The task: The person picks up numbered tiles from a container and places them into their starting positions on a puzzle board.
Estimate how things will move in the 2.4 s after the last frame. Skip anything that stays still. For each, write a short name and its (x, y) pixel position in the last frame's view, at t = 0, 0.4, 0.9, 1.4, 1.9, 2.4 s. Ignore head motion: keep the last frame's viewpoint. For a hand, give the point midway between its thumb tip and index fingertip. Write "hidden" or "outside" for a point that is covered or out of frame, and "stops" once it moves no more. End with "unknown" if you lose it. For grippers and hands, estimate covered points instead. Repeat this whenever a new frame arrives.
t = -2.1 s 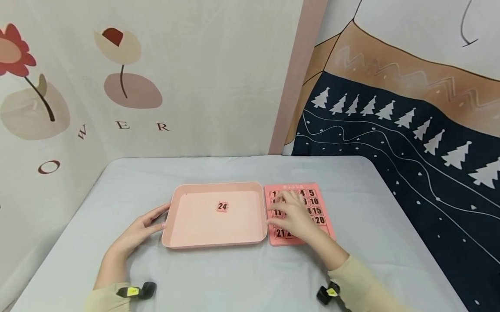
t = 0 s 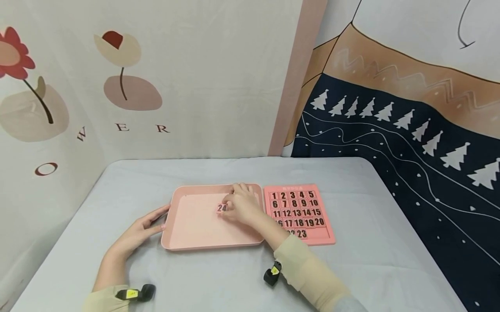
pink number 24 tile: (222, 208) (232, 209) (267, 216) (294, 227) (312, 231) (313, 233)
right hand: (214, 210) (224, 211) (260, 218) (287, 228) (305, 233) (307, 234)

